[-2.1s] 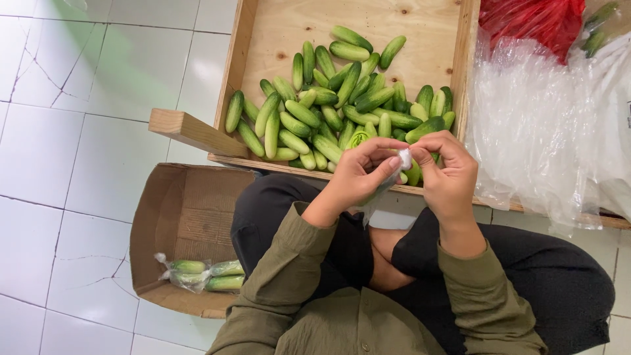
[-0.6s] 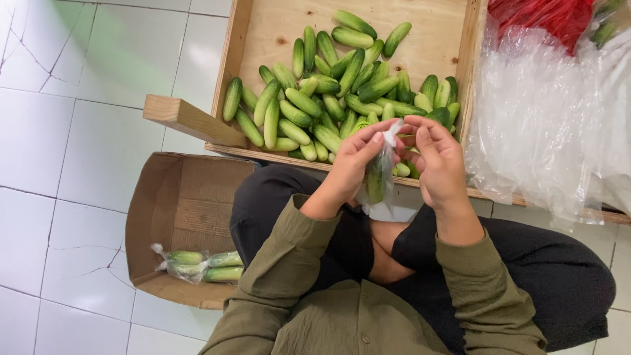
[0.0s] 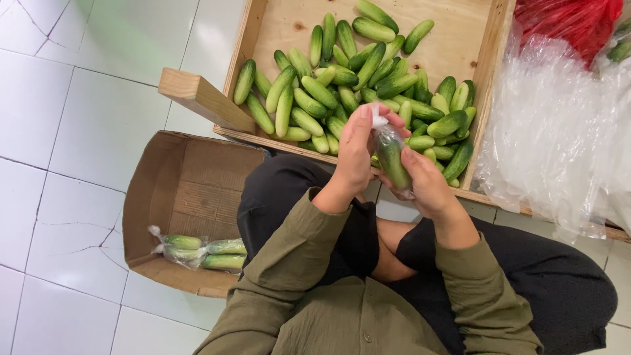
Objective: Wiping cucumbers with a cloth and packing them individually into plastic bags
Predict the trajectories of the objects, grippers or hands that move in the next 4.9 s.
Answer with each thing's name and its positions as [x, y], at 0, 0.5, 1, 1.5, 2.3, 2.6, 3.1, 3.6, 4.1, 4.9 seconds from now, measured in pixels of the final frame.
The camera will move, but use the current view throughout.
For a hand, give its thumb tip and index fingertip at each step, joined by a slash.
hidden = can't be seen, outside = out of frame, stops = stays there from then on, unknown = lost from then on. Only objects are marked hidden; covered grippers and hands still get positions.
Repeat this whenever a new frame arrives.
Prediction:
cucumber in a knotted clear plastic bag: [391, 160] [383, 171] [382, 176] [379, 176] [379, 175] [379, 176] [380, 173] [377, 176] [377, 175] [351, 180]
left hand: [363, 110]/[384, 109] [382, 115]/[389, 129] [378, 118]/[387, 133] [371, 118]/[382, 131] [368, 119]/[379, 133] [369, 119]/[380, 133] [368, 120]/[378, 135] [370, 120]/[379, 136] [367, 118]/[378, 132] [297, 151]/[305, 140]
right hand: [406, 145]/[383, 164] [392, 160]/[372, 178] [394, 162]/[379, 173] [393, 167]/[380, 171] [393, 169]/[380, 176] [392, 167]/[380, 179] [380, 176]/[380, 178] [387, 170]/[378, 175] [384, 169]/[378, 170] [361, 180]/[332, 198]

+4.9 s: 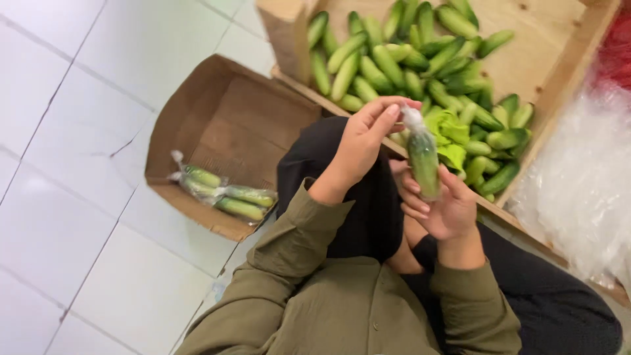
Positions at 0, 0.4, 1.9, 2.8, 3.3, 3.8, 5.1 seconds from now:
cucumber in a knotted clear plastic bag: [423, 161] [324, 139] [210, 154] [237, 149] stops
lime green cloth: [449, 138] [449, 138] [449, 138] [449, 138] [513, 147] [534, 166] [472, 171]
left hand: [397, 109]/[409, 100] [262, 156]/[267, 152] [196, 186]/[183, 187] [229, 162]/[205, 152] [529, 147]/[535, 136] [465, 128]/[461, 119] [503, 112]/[519, 123]
right hand: [450, 162]/[411, 169] [331, 165]/[310, 148] [231, 169]/[218, 150] [269, 152]/[263, 127] [512, 174]/[536, 158] [593, 195]/[598, 188] [515, 165]/[531, 156]

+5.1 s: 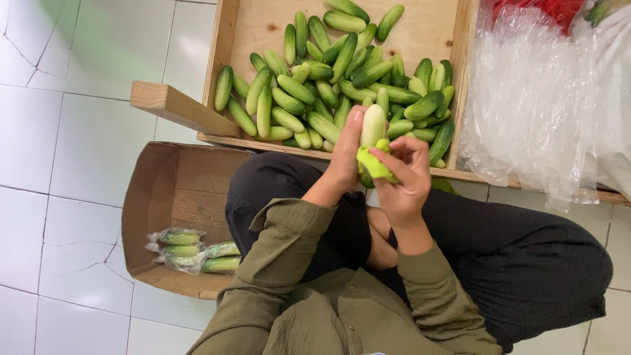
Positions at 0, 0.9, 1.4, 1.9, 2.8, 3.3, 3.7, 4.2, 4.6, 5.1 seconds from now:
lime green cloth: [376, 165] [397, 146] [399, 149] [439, 144] [369, 174] [401, 150] [388, 163] [427, 149] [361, 181] [369, 176]
pale green cucumber: [373, 138] [378, 148] [380, 145] [377, 149] [345, 131] [379, 164] [372, 150] [385, 172] [334, 130] [352, 128]
left hand: [356, 113]/[378, 113] [370, 122]/[393, 120] [369, 120]/[395, 114] [365, 115]/[394, 128] [323, 102]/[346, 96] [374, 122]/[378, 125] [360, 116]/[368, 115] [393, 140]/[401, 134] [315, 104]/[337, 97] [335, 103]/[350, 91]
right hand: [370, 160]/[373, 149] [382, 137]/[389, 127] [386, 142]/[395, 133] [452, 138]/[465, 123] [353, 172]/[360, 164] [390, 147]/[398, 140] [377, 156]/[381, 146] [422, 145]/[421, 136] [351, 177]/[347, 173] [359, 166]/[358, 160]

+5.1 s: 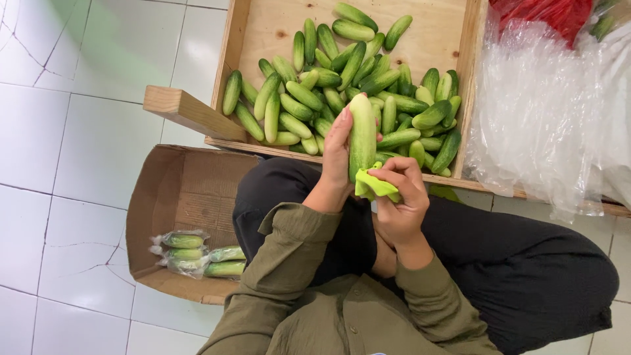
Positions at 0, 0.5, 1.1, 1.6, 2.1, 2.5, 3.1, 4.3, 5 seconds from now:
lime green cloth: [376, 183] [415, 160] [381, 184] [445, 162] [443, 159] [375, 182] [424, 169] [440, 160] [383, 180]
pale green cucumber: [362, 136] [392, 171] [372, 140] [399, 180] [400, 173] [360, 140] [387, 169] [393, 175] [352, 143]
left hand: [346, 111]/[361, 100] [395, 142]/[411, 128] [355, 114]/[375, 109] [416, 167]/[422, 147] [414, 160]/[419, 140] [344, 115]/[361, 104] [393, 141]/[405, 141] [405, 146]/[414, 139] [332, 114]/[342, 102]
right hand: [371, 175]/[370, 169] [413, 155]/[420, 150] [380, 174]/[376, 168] [443, 158]/[448, 154] [442, 155]/[440, 156] [369, 179]/[372, 169] [416, 161]/[420, 153] [437, 155]/[434, 153] [374, 174]/[377, 167]

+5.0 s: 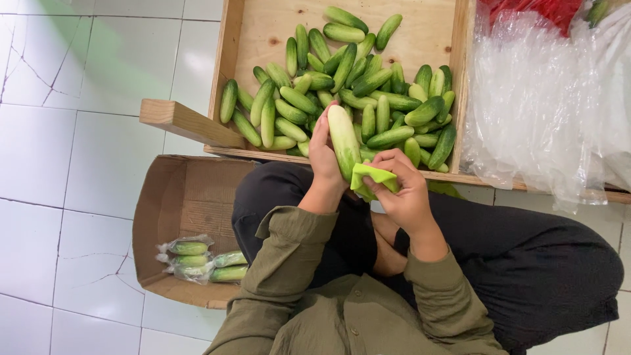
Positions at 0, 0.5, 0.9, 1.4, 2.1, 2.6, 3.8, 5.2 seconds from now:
lime green cloth: [373, 178] [384, 175] [370, 180] [366, 186] [373, 184] [383, 186] [364, 204] [409, 151]
pale green cucumber: [344, 144] [339, 144] [339, 147] [339, 146] [342, 147] [343, 144] [346, 145] [383, 173]
left hand: [323, 117]/[332, 104] [319, 121]/[327, 110] [314, 124]/[324, 117] [315, 124]/[326, 117] [319, 125]/[331, 119] [330, 122]/[348, 113] [327, 115]/[348, 100] [389, 140]/[404, 131]
right hand: [364, 173]/[366, 166] [375, 170]/[379, 164] [360, 174]/[367, 166] [356, 180]/[357, 175] [363, 180]/[369, 175] [384, 175]/[375, 171] [353, 186]/[358, 186] [408, 152]/[412, 139]

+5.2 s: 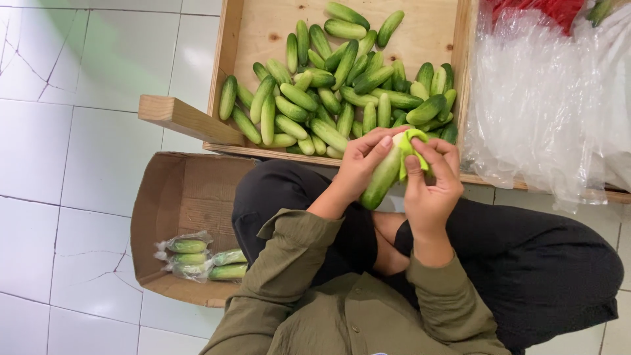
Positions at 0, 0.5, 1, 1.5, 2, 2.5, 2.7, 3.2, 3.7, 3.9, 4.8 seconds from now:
lime green cloth: [412, 150] [392, 158] [368, 174] [396, 169] [419, 167] [409, 153] [376, 159] [391, 154] [386, 158] [393, 156] [390, 152]
pale green cucumber: [385, 172] [373, 160] [338, 138] [381, 168] [386, 182] [381, 175] [359, 155] [372, 158] [370, 161] [374, 169] [373, 176]
left hand: [391, 139]/[407, 129] [375, 127]/[384, 114] [322, 107]/[347, 99] [387, 139]/[402, 122] [402, 158]/[413, 149] [390, 146]/[401, 135] [347, 121]/[368, 107] [367, 133]/[385, 110] [369, 128]/[369, 119] [358, 130]/[387, 132] [378, 142]/[406, 133]
right hand: [411, 151]/[415, 138] [386, 161]/[391, 148] [362, 173]/[362, 163] [397, 167]/[399, 156] [435, 156]/[428, 144] [416, 158]/[420, 131] [375, 170]/[379, 144] [387, 166]/[393, 145] [389, 164]/[388, 146] [395, 161]/[395, 143] [394, 159]/[391, 142]

